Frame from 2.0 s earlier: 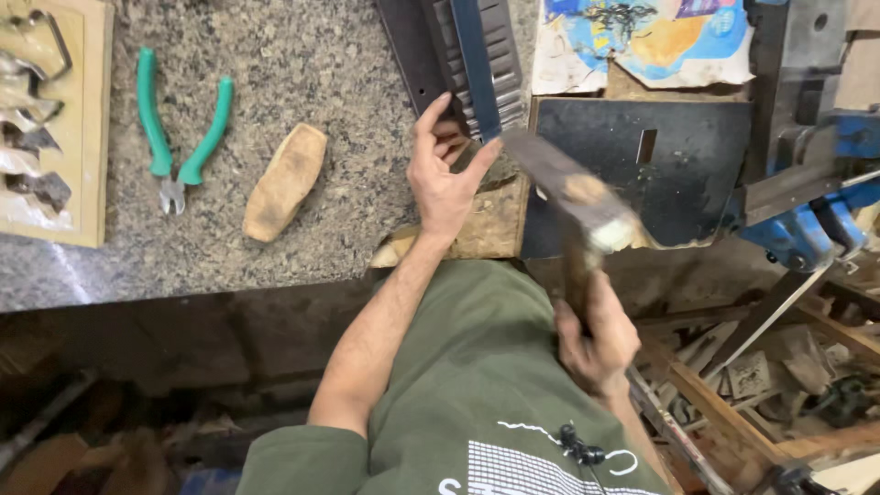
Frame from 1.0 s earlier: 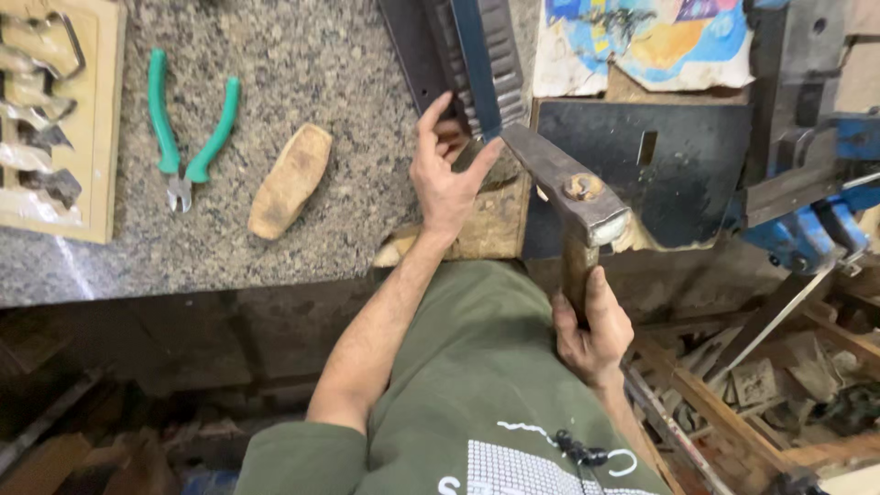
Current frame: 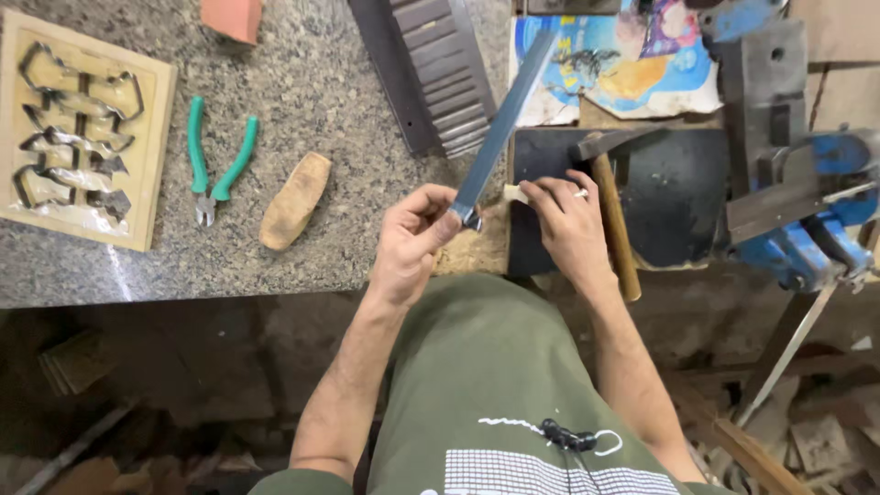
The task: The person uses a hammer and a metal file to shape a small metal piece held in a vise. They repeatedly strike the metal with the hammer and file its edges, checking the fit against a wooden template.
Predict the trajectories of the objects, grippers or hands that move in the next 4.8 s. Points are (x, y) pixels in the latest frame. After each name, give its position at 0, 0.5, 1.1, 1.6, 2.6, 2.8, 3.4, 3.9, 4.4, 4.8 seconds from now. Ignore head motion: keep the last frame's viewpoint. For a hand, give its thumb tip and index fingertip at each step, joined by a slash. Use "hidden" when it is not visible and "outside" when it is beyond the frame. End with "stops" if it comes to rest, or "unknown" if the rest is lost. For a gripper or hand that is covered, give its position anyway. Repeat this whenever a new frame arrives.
wooden-handled hammer: (606, 193) (606, 193) (606, 193) (606, 193) (606, 193) (606, 193) (606, 193) (589, 181) (538, 200) (517, 188)
blue steel strip with bent end: (503, 127) (574, 158) (602, 176) (620, 189) (658, 235) (663, 230) (448, 113) (427, 86) (436, 95) (441, 93)
small pale wooden template: (517, 194) (545, 252) (589, 272) (578, 276) (594, 320) (598, 321) (522, 206) stops
left hand: (459, 219)/(464, 203) (481, 247)/(496, 231) (505, 257)/(522, 245) (531, 278)/(538, 261) (552, 332)/(562, 303) (554, 334)/(563, 303) (465, 199)/(456, 189) (458, 165)/(421, 147) (464, 164)/(427, 142) (469, 161)/(430, 137)
right hand: (536, 205)/(527, 179) (570, 252)/(569, 215) (615, 259)/(627, 229) (593, 287)/(612, 252) (604, 331)/(634, 299) (604, 327)/(636, 296) (525, 205)/(533, 187) (588, 220)/(613, 204) (553, 278)/(590, 242) (540, 273)/(563, 240)

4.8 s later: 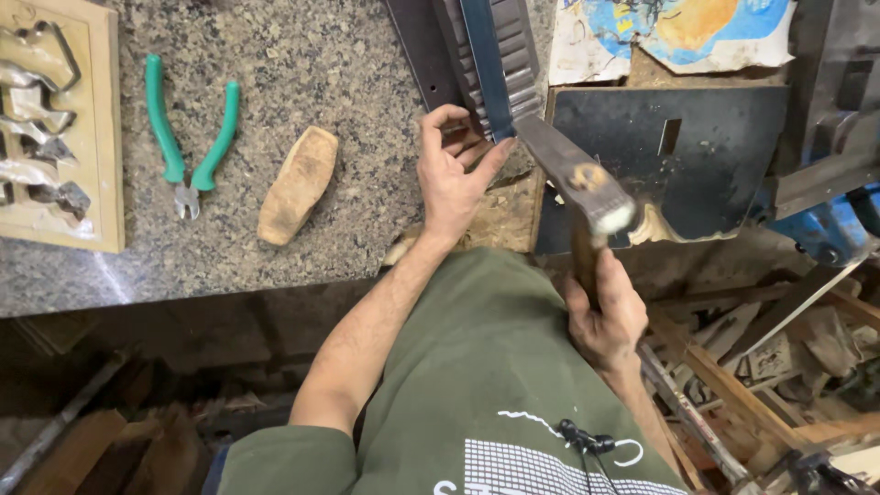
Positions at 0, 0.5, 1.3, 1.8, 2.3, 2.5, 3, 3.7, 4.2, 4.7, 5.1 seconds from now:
wooden-handled hammer: (583, 209) (617, 224) (578, 201) (564, 193) (610, 224) (578, 213) (562, 203) (575, 204) (580, 188) (604, 214) (560, 187)

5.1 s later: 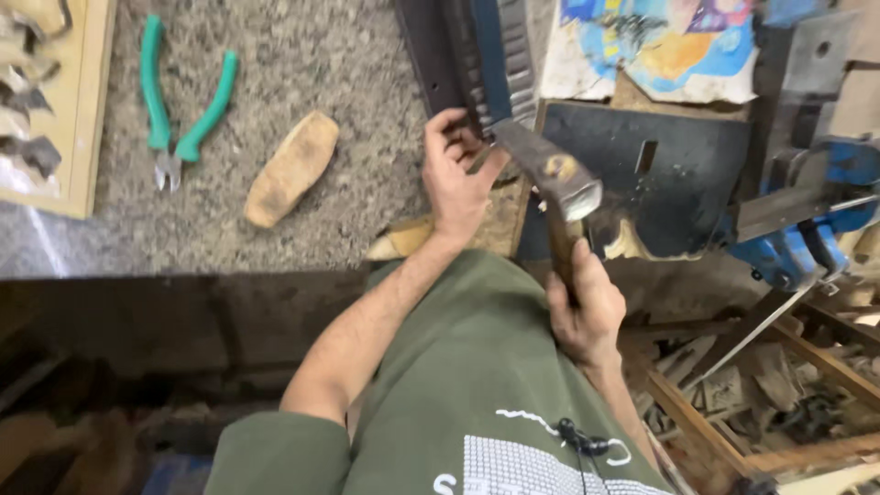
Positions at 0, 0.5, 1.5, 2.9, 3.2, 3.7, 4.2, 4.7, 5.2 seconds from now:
wooden-handled hammer: (557, 197) (608, 207) (651, 192) outside stops
blue steel strip with bent end: (492, 58) (495, 57) (501, 51) (739, 222) (822, 263) (820, 268) (832, 283) (830, 283) (798, 281)
small pale wooden template: (539, 199) (539, 199) (539, 199) (670, 304) (679, 348) (692, 357) stops
left hand: (508, 154)/(465, 118) (509, 153)/(461, 119) (505, 155)/(471, 125) (614, 294)/(636, 281) (665, 326)/(711, 336) (669, 340)/(713, 350) (681, 342)/(716, 347) (679, 342)/(715, 344) (649, 334)/(693, 333)
right hand: (561, 287)/(585, 254) (574, 281)/(607, 247) (633, 232)/(670, 202) (676, 319)/(704, 289) (694, 359)/(707, 319) (702, 370)/(712, 326) stops

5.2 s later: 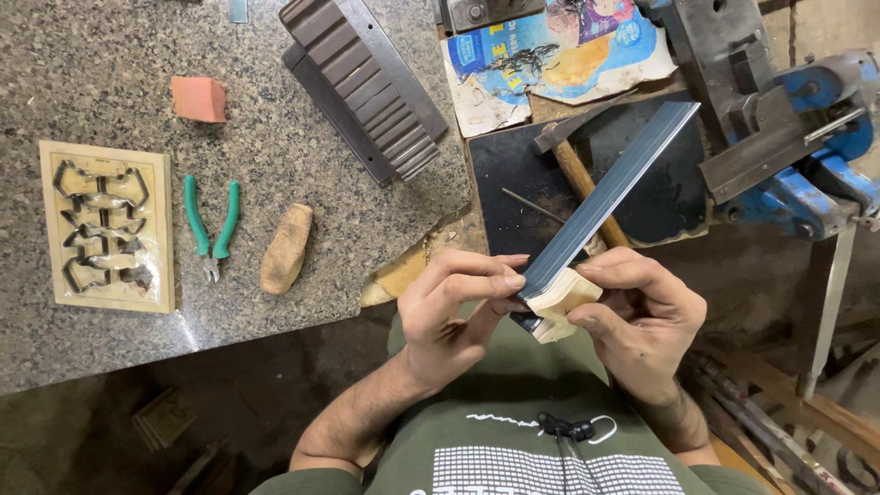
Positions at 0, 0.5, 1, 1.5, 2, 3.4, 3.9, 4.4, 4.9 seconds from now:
wooden-handled hammer: (575, 172) (575, 172) (575, 172) (575, 172) (575, 172) (517, 214) (462, 211) (469, 215) (447, 209)
blue steel strip with bent end: (606, 201) (609, 201) (608, 196) (531, 151) (479, 153) (390, 132) (402, 135) (398, 140) (392, 139)
small pale wooden template: (562, 302) (561, 302) (559, 303) (539, 232) (526, 186) stops
left hand: (516, 294)/(513, 280) (514, 291)/(517, 277) (511, 287)/(521, 278) (483, 252)/(499, 249) (487, 247)/(500, 233) (404, 152)/(387, 136) stops
right hand: (579, 314)/(591, 273) (575, 315)/(589, 274) (575, 313)/(587, 271) (526, 195)/(529, 186) (512, 237)/(504, 228) (569, 290)/(597, 245) (536, 282)/(543, 245) (541, 282)/(544, 247) (538, 287)/(539, 253)

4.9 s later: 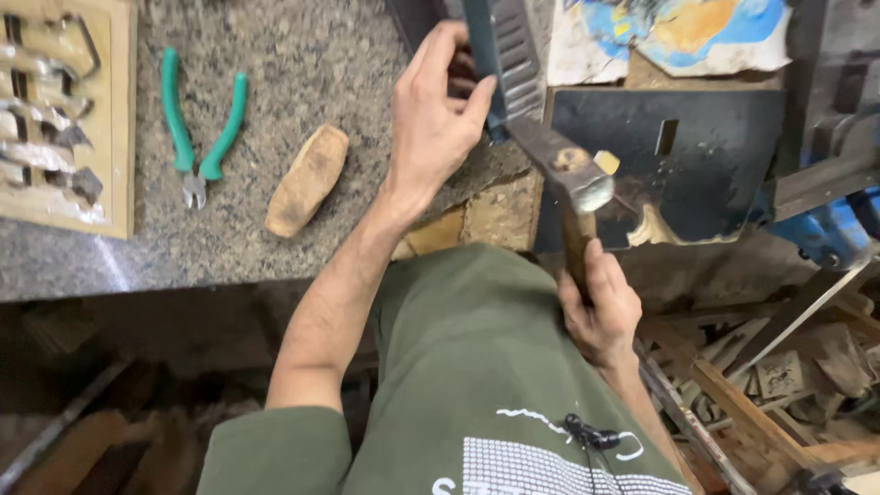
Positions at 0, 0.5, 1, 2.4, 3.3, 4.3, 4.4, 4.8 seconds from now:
wooden-handled hammer: (571, 190) (610, 210) (567, 199) (566, 183) (565, 213) (713, 188) stops
blue steel strip with bent end: (483, 52) (483, 50) (482, 45) (495, 39) (487, 36) (543, 139) (556, 129) (514, 107)
left hand: (495, 73)/(487, 39) (489, 77)/(475, 40) (496, 75)/(487, 38) (498, 75)/(482, 33) (496, 74)/(484, 37) (560, 173)/(554, 139) (570, 176)/(565, 144) (526, 190)/(526, 132)
right hand: (573, 279)/(599, 249) (577, 278)/(613, 252) (569, 277)/(595, 244) (569, 283)/(593, 248) (563, 280)/(586, 246) (597, 257)/(637, 224) (591, 248)/(614, 234) (585, 191)/(624, 156)

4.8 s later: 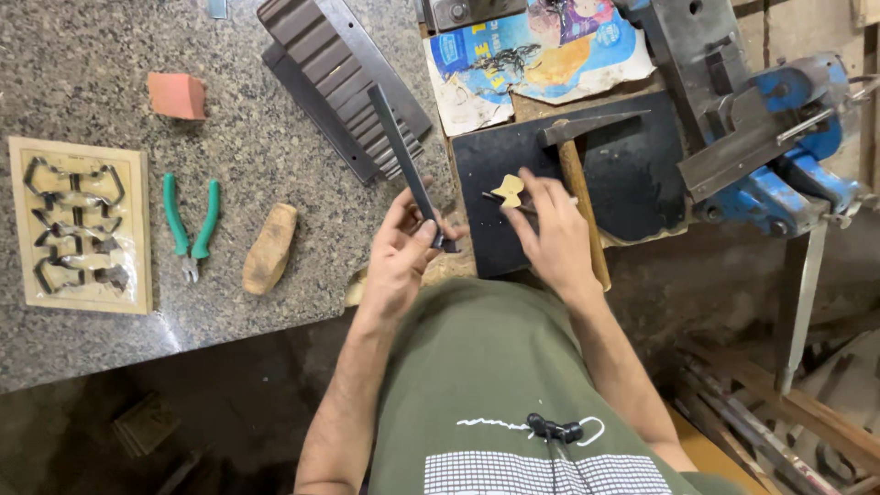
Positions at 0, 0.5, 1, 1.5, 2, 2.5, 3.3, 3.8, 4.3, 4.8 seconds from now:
blue steel strip with bent end: (407, 168) (445, 159) (509, 167) (513, 163) (498, 164) (499, 164) (489, 162) (393, 189) (413, 257) (428, 243)
small pale wooden template: (509, 190) (518, 238) (526, 278) (531, 287) (518, 280) (512, 277) (515, 266) (511, 196) stops
left hand: (435, 224)/(430, 182) (446, 222)/(458, 176) (494, 261)/(507, 207) (497, 270)/(512, 221) (486, 262)/(498, 231) (482, 258)/(495, 237) (484, 251)/(492, 230) (459, 226)/(446, 214) (441, 249)/(456, 231) (431, 240)/(438, 226)
right hand: (509, 213)/(524, 176) (527, 237)/(530, 206) (539, 281)/(545, 245) (543, 288)/(556, 253) (529, 286)/(540, 247) (519, 286)/(527, 247) (519, 288)/(530, 240) (514, 201)/(523, 177) (513, 256)/(514, 228) (504, 207)/(511, 157)

